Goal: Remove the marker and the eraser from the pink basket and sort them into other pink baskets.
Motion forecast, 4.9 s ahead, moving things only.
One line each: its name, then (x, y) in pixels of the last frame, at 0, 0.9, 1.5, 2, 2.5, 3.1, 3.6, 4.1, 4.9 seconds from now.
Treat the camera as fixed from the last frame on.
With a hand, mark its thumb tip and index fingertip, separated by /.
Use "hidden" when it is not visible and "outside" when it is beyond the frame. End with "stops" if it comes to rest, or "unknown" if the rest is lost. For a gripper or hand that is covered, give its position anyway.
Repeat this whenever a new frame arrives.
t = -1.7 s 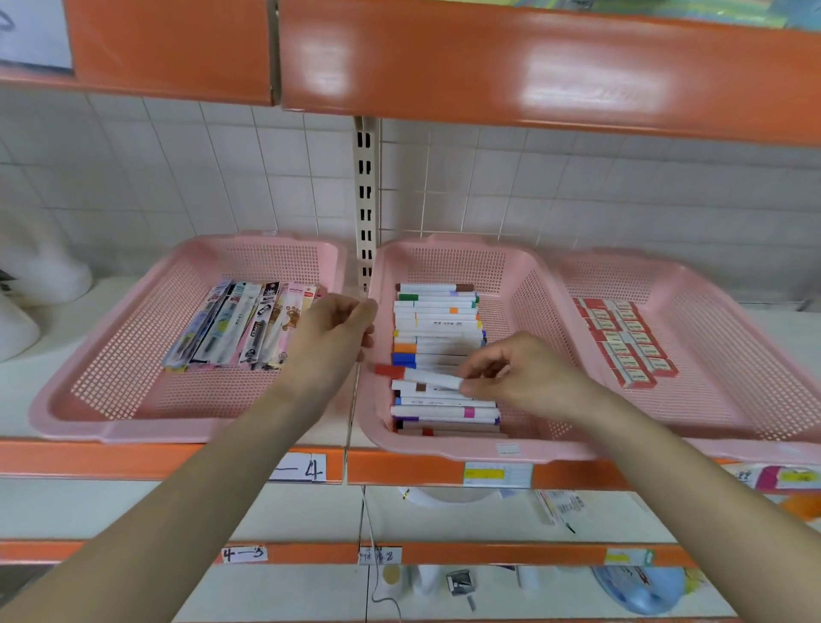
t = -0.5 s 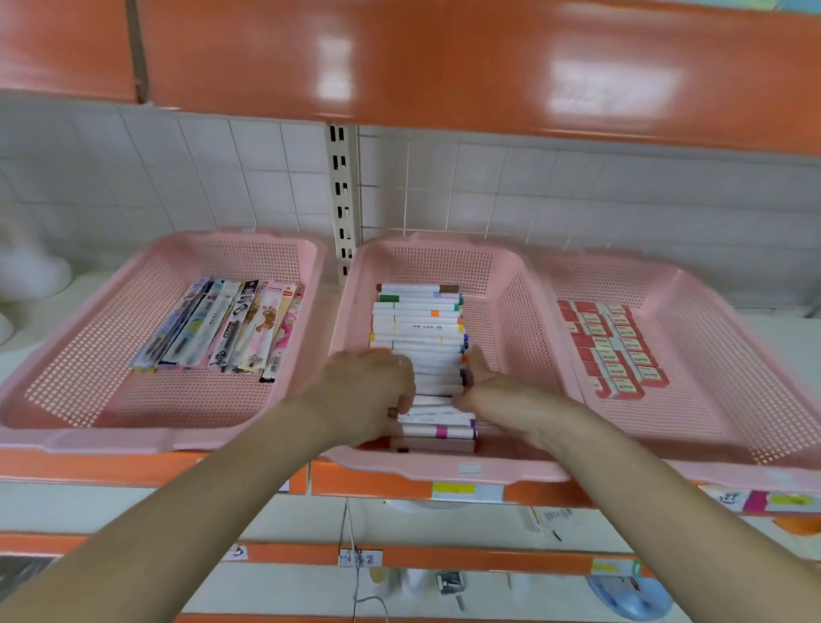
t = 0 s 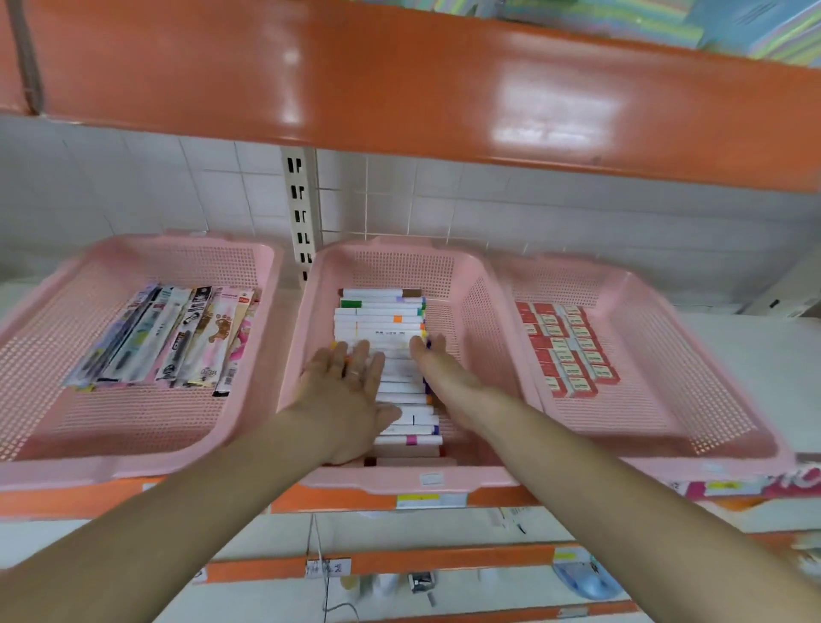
left hand: (389, 405)/(377, 350) (730, 450)/(660, 387) outside outside outside outside outside outside outside
right hand: (411, 338)/(425, 331) (810, 451)/(805, 401) outside outside outside outside outside outside outside

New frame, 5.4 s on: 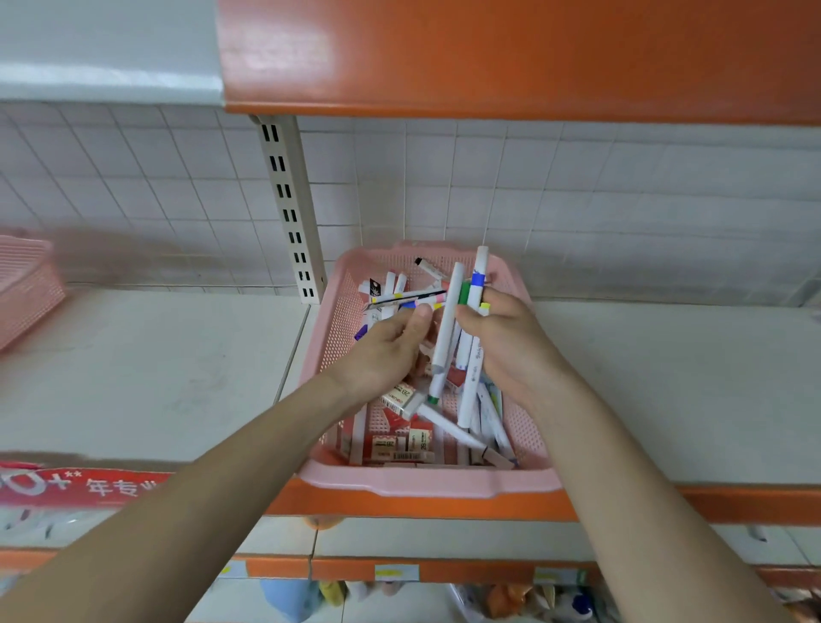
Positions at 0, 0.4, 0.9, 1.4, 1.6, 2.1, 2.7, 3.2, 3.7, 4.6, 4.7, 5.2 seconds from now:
white marker with yellow end: (472, 375) (462, 381) (452, 353) (99, 328) outside outside outside outside outside outside stops
white marker with blue band: (475, 295) (457, 302) (374, 274) outside outside outside outside outside outside outside outside outside
white marker with green cap: (448, 349) (439, 352) (367, 313) outside outside outside outside outside outside outside outside outside
plain white marker: (448, 316) (430, 308) (356, 279) outside outside outside outside outside outside outside outside outside
eraser in red and cream sleeve: (402, 399) (407, 415) (365, 387) outside outside outside outside outside outside outside outside outside
left hand: (434, 307)/(450, 330) (451, 334)/(467, 357) (389, 294)/(399, 334) (10, 312)/(31, 359) outside outside outside outside outside outside outside outside
right hand: (454, 308)/(437, 301) (444, 311)/(423, 297) (492, 284)/(469, 283) (211, 289)/(210, 309) outside outside outside outside outside outside outside outside

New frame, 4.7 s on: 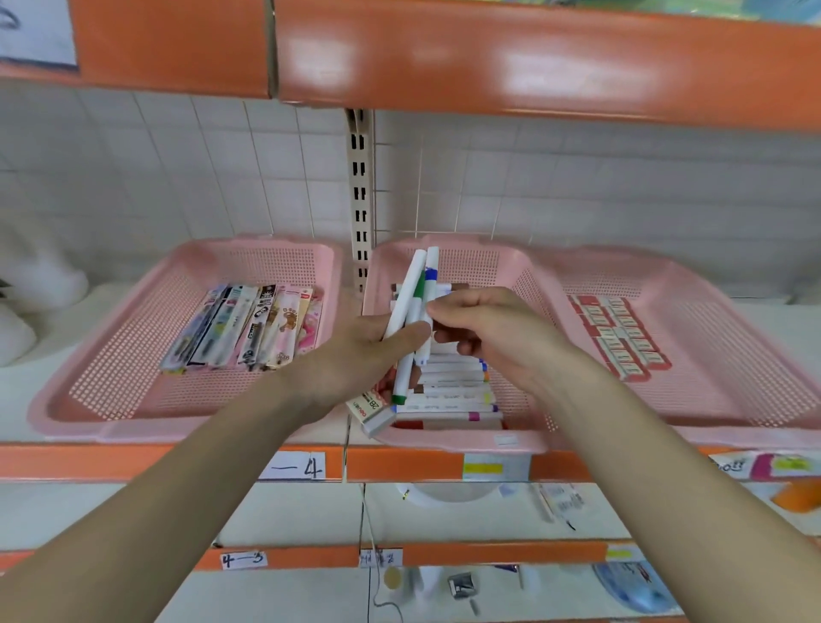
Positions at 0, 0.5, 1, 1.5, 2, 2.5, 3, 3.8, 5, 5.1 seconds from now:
white marker with blue band: (428, 303) (437, 380) (433, 406) stops
white marker with green cap: (409, 340) (380, 325) (402, 341) (416, 341) (465, 327) (412, 411) (426, 417) stops
plain white marker: (404, 298) (365, 289) (390, 303) (407, 302) (365, 293) (371, 303) (407, 327) (428, 421) hidden hidden
eraser in red and cream sleeve: hidden hidden hidden hidden hidden hidden hidden (376, 349) (609, 355) (624, 352)
eraser in red and cream sleeve: (371, 411) (353, 403) (375, 417) (383, 416) (354, 400) (345, 410) (360, 414) (341, 383) (551, 428) (570, 424)
left hand: (427, 321)/(427, 353) (392, 305)/(401, 344) (417, 319)/(423, 359) (433, 314)/(433, 357) (389, 301)/(392, 344) (393, 322)/(387, 354) (420, 347)/(412, 366) (381, 336)/(381, 333) (597, 358)/(582, 366) (615, 351)/(608, 360)
right hand: (423, 312)/(423, 320) (457, 393)/(458, 379) (451, 419)/(452, 400) (439, 309)/(428, 317) (456, 299)/(449, 307) (419, 419)/(423, 411) (433, 313)/(409, 272) (458, 418)/(452, 411) (585, 394)/(574, 337) (599, 386)/(588, 333)

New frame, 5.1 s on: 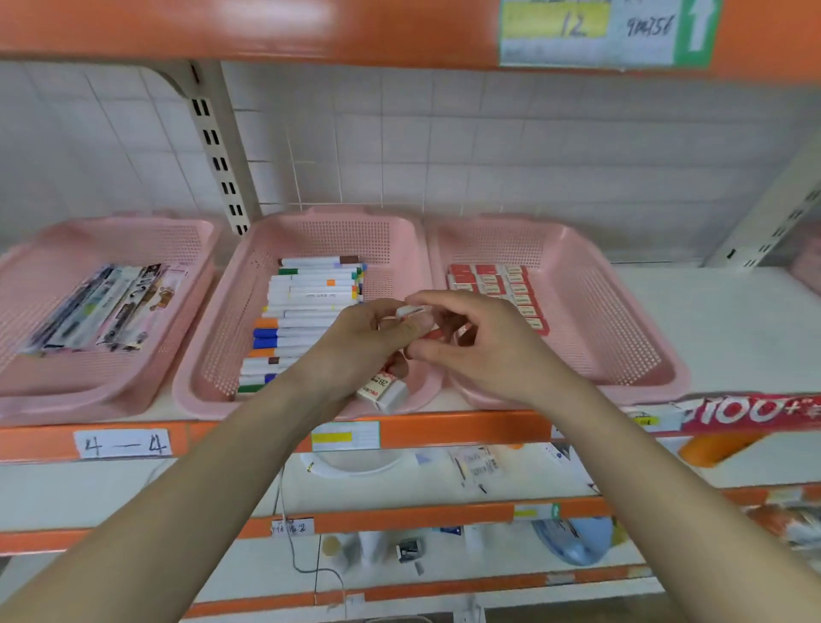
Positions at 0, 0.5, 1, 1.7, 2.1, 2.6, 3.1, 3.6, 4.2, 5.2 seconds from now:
eraser in red and cream sleeve: (413, 315) (531, 325) (533, 344) stops
eraser in red and cream sleeve: (382, 389) (440, 361) (474, 331) (500, 328) (546, 298) (569, 310) (534, 337) (519, 363) (515, 350) (516, 349)
eraser in red and cream sleeve: hidden hidden hidden hidden (499, 299) (517, 305) (490, 350) (491, 356) (492, 351) hidden
left hand: (428, 316)/(430, 325) (467, 306)/(469, 310) (481, 273)/(480, 280) (481, 268)/(484, 274) (485, 314)/(497, 278) (517, 318)/(517, 294) (486, 366)/(490, 330) (477, 344)/(479, 334) (477, 342)/(481, 333) (504, 349)/(473, 335)
right hand: (407, 350)/(403, 298) (536, 343)/(526, 308) (549, 344)/(546, 342) (505, 341)/(503, 313) (543, 311)/(537, 285) (557, 307)/(553, 304) (532, 352)/(535, 334) (531, 368)/(534, 359) (515, 361)/(528, 347) (540, 347)/(527, 337)

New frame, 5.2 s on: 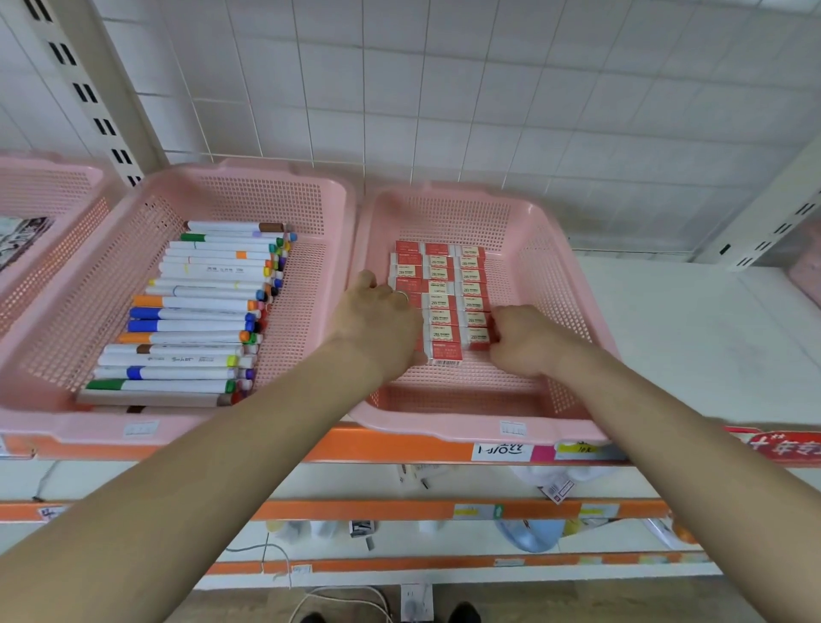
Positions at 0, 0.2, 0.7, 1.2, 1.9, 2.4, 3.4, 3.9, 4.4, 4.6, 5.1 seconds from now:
left hand: (431, 350)/(400, 330) (425, 350)/(396, 332) (446, 351)/(400, 330) (531, 338)/(514, 281) outside outside outside outside outside outside outside
right hand: (478, 348)/(467, 334) (484, 348)/(469, 334) (484, 338)/(484, 335) (604, 346)/(600, 293) outside outside outside outside outside outside outside

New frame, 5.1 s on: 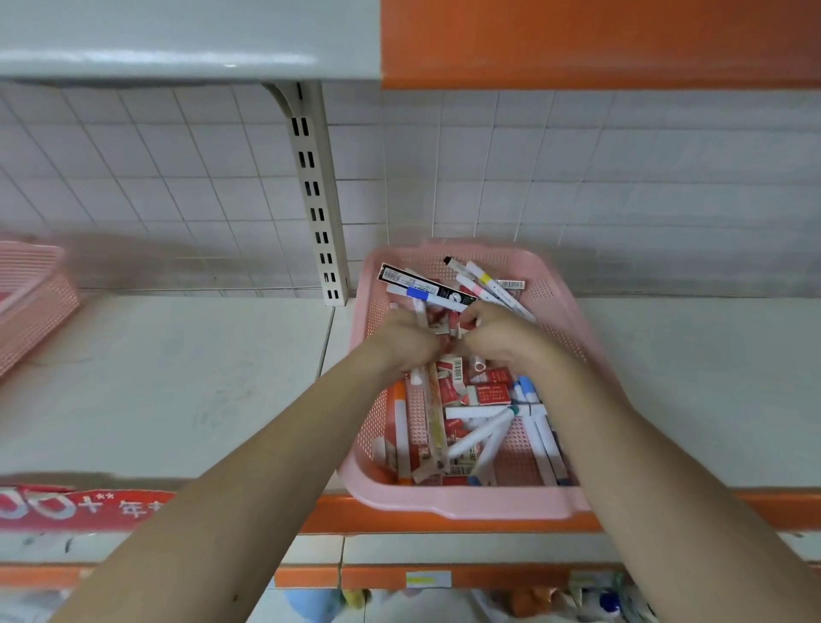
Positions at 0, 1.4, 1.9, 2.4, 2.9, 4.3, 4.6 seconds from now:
white marker with brown tip: hidden (487, 298) (483, 285) (196, 303) outside outside outside
bunch of blue-tipped marker, pen and eraser: (418, 340) (447, 283) (407, 261) (48, 301) outside outside outside
left hand: (437, 346)/(422, 334) (472, 277)/(472, 311) (427, 259)/(432, 270) (82, 272)/(47, 297) outside outside outside
right hand: (449, 350)/(455, 327) (465, 301)/(462, 280) (468, 285)/(459, 278) (169, 295)/(173, 304) outside outside outside

